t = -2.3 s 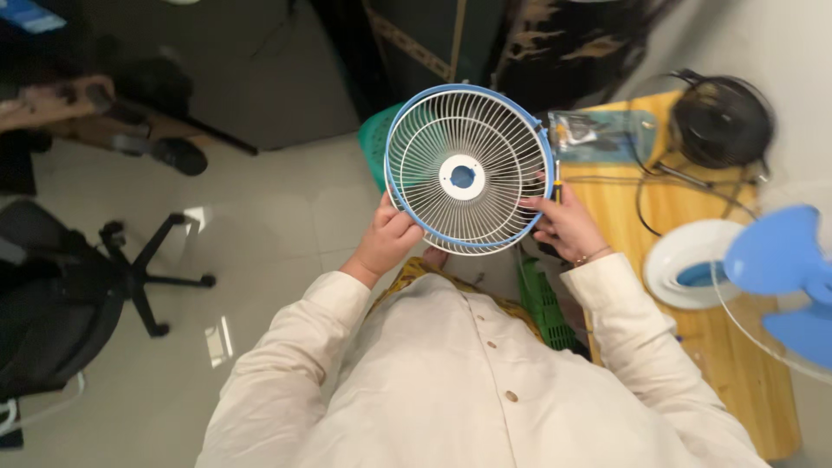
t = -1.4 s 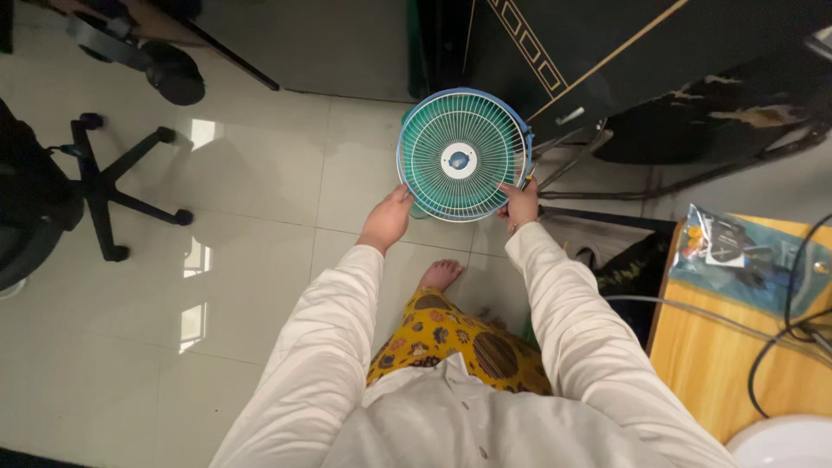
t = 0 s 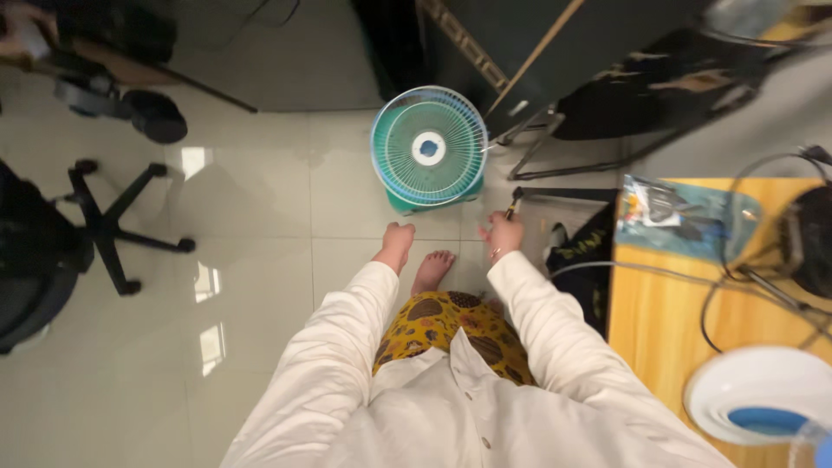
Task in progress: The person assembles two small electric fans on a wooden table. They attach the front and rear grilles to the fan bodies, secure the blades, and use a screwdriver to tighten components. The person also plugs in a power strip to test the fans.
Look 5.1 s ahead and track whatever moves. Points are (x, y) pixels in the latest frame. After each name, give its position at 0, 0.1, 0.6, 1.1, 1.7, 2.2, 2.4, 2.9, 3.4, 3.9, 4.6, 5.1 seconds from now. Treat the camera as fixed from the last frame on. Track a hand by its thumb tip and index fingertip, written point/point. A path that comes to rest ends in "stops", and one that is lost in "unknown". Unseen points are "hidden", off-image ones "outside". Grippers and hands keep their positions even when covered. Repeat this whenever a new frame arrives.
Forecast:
yellow and black screwdriver: (511, 212) (530, 224) (778, 355) outside outside outside outside outside outside outside outside outside
white desk fan with blue blades: (774, 407) (774, 407) (774, 407) (774, 407) outside outside outside outside outside outside outside outside
left hand: (415, 217)/(399, 214) (443, 220)/(429, 215) (598, 297)/(590, 291) outside/(827, 411) outside outside outside outside outside outside outside outside
right hand: (495, 208)/(497, 207) (513, 220)/(512, 220) (750, 360)/(738, 351) outside outside outside outside outside outside outside outside outside

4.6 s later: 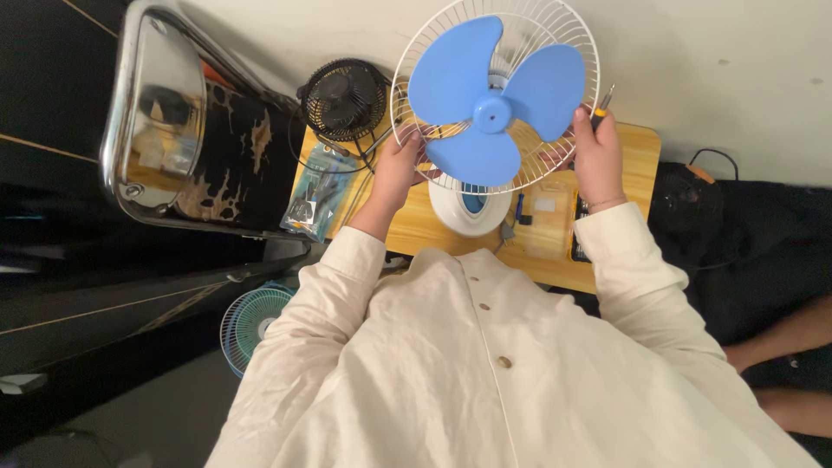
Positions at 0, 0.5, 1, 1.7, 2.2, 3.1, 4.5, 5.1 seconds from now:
yellow and black screwdriver: (601, 112) (590, 116) (525, 203) (544, 130) hidden hidden (511, 138) (505, 136)
white desk fan with blue blades: (489, 120) (479, 118) (445, 146) (429, 156) (431, 157) (430, 158) (432, 161) (430, 165)
left hand: (416, 135)/(428, 130) (409, 132)/(417, 124) (385, 132)/(390, 123) (399, 188)/(375, 172) (436, 188)/(401, 155) (432, 190)/(406, 165) (373, 163)/(374, 189) (380, 187)/(370, 174)
right hand: (581, 113)/(577, 107) (570, 117)/(564, 108) (508, 198)/(513, 171) (519, 127)/(519, 105) (469, 144)/(445, 110) (474, 144)/(452, 111) (497, 149)/(493, 115) (493, 162)/(490, 124)

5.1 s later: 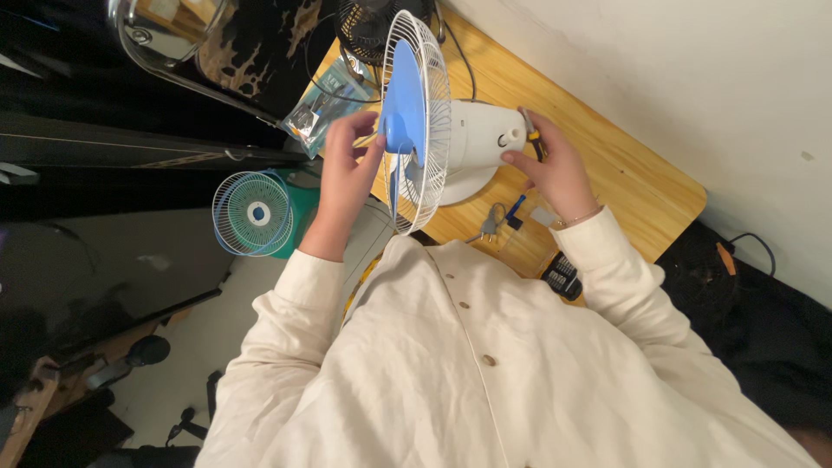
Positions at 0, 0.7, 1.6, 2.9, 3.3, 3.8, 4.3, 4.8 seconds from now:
yellow and black screwdriver: (533, 135) (528, 106) (590, 149) (689, 156) (556, 195) (604, 182) (574, 195) (580, 199)
white desk fan with blue blades: (442, 134) (434, 115) (477, 112) (556, 133) (564, 138) (567, 150) (562, 164) (556, 164)
left hand: (379, 139)/(374, 120) (394, 110)/(395, 122) (369, 86)/(357, 50) (475, 185)/(483, 146) (475, 190)/(479, 157) (480, 233)/(491, 197) (530, 159)/(576, 129) (532, 164)/(572, 130)
right hand: (508, 158)/(523, 114) (511, 102)/(509, 108) (574, 158)/(567, 147) (645, 146)/(683, 154) (536, 183)/(586, 159) (582, 173)/(624, 167) (551, 190)/(641, 153) (556, 190)/(559, 198)

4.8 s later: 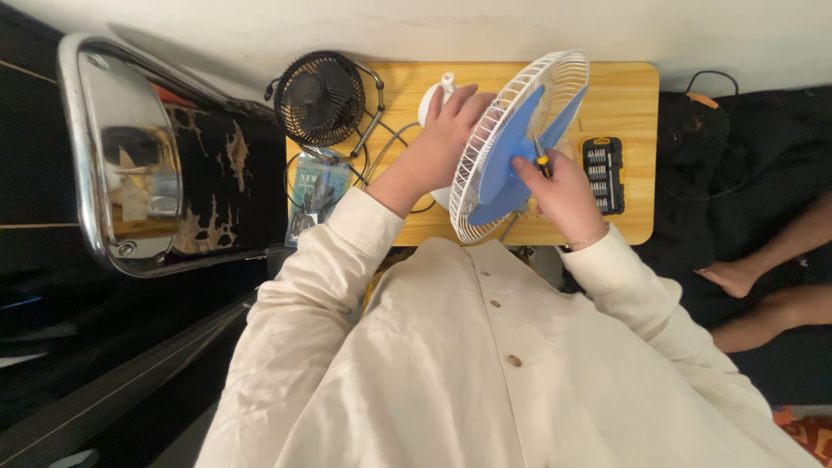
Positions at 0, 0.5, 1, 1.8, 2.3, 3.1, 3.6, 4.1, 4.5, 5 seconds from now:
yellow and black screwdriver: (542, 160) (526, 182) (539, 176) (558, 173) (570, 202) (532, 204) (557, 186) (556, 152) (567, 139) (572, 125)
white desk fan with blue blades: (503, 143) (497, 148) (498, 151) (503, 155) (506, 161) (506, 164) (510, 159) (508, 136) (508, 131) (509, 126)
left hand: (485, 154)/(500, 110) (478, 161)/(502, 113) (483, 163)/(491, 116) (488, 181)/(493, 127) (484, 169)/(497, 128) (487, 174)/(505, 132) (498, 176)/(504, 129) (494, 161)/(505, 102) (494, 163)/(506, 95) (498, 163)/(509, 90)
right hand: (516, 164)/(527, 169) (502, 186)/(525, 149) (513, 185)/(526, 138) (527, 196)/(542, 139) (538, 199)/(560, 160) (522, 205)/(538, 159) (527, 184)/(555, 175) (532, 158)/(549, 139) (539, 146)/(550, 130) (545, 135)/(551, 122)

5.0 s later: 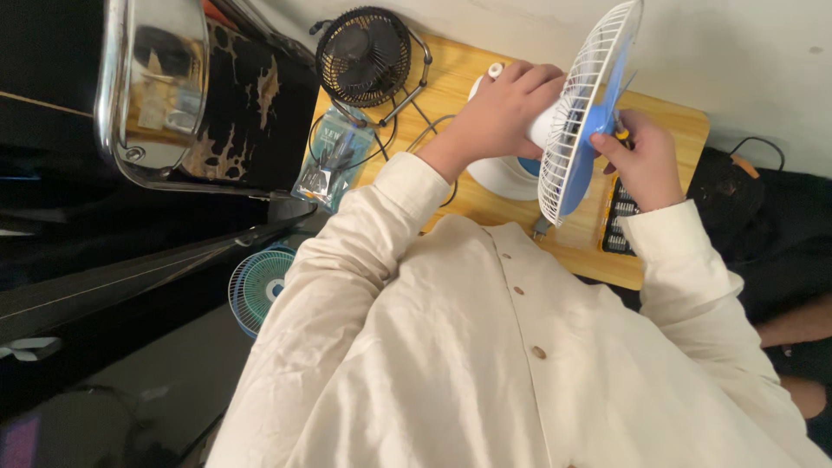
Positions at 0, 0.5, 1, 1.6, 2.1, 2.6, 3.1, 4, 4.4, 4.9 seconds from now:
yellow and black screwdriver: (621, 133) (623, 128) (628, 114) (659, 132) (647, 151) (606, 131) (573, 103) (516, 279) (509, 283) (500, 291)
white desk fan with blue blades: (555, 121) (557, 119) (562, 114) (558, 117) (543, 124) (509, 128) (447, 97) (378, 147) (358, 150) (345, 149)
left hand: (539, 157)/(570, 82) (478, 99)/(464, 61) (505, 96)/(495, 56) (504, 118)/(493, 70) (461, 154)/(452, 117) (483, 132)/(492, 124) (467, 110)/(480, 114) (393, 182)/(453, 134) (414, 198)/(443, 120) (403, 183)/(426, 149)
right hand: (593, 137)/(600, 125) (597, 135)/(601, 127) (615, 115)/(606, 137) (638, 128)/(628, 139) (634, 149)/(621, 141) (593, 136)/(584, 137) (554, 117)/(536, 110) (506, 292)/(464, 270) (494, 292)/(457, 278) (469, 293)/(443, 276)

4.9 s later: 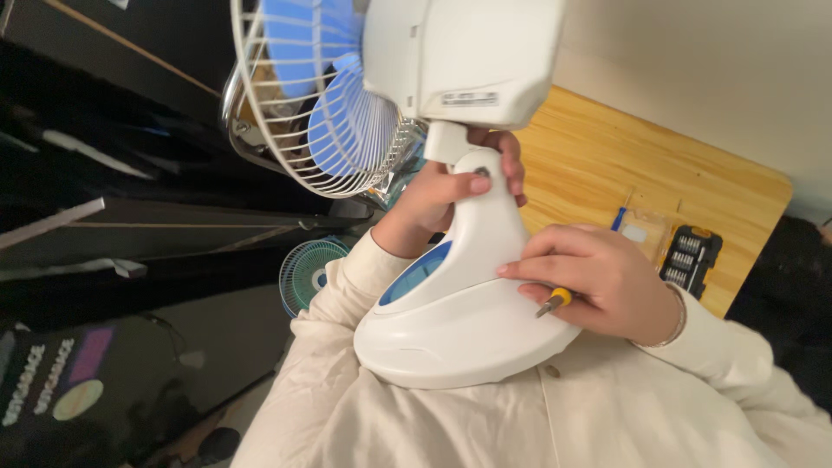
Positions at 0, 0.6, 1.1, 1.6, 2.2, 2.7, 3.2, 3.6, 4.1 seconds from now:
yellow and black screwdriver: (559, 299) (552, 261) (544, 170) (583, 147) (676, 130) (711, 165) (689, 162) (693, 143) (657, 177)
white desk fan with blue blades: (442, 143) (459, 125) (462, 117) (460, 106) (510, 130) (571, 137) (567, 142) (567, 139) (569, 122)
left hand: (489, 181)/(513, 157) (507, 163)/(516, 142) (507, 135)/(502, 118) (504, 118)/(494, 97) (521, 167)/(529, 151) (563, 140)/(572, 127) (570, 125)/(578, 111) (502, 136)/(507, 122) (522, 172)/(512, 164)
right hand: (527, 297)/(506, 274) (538, 270)/(506, 240) (510, 194)/(514, 157) (555, 151)/(548, 136) (633, 140)/(633, 102) (665, 176)/(666, 157) (657, 167)/(658, 152) (658, 154)/(658, 138) (631, 193)/(649, 181)

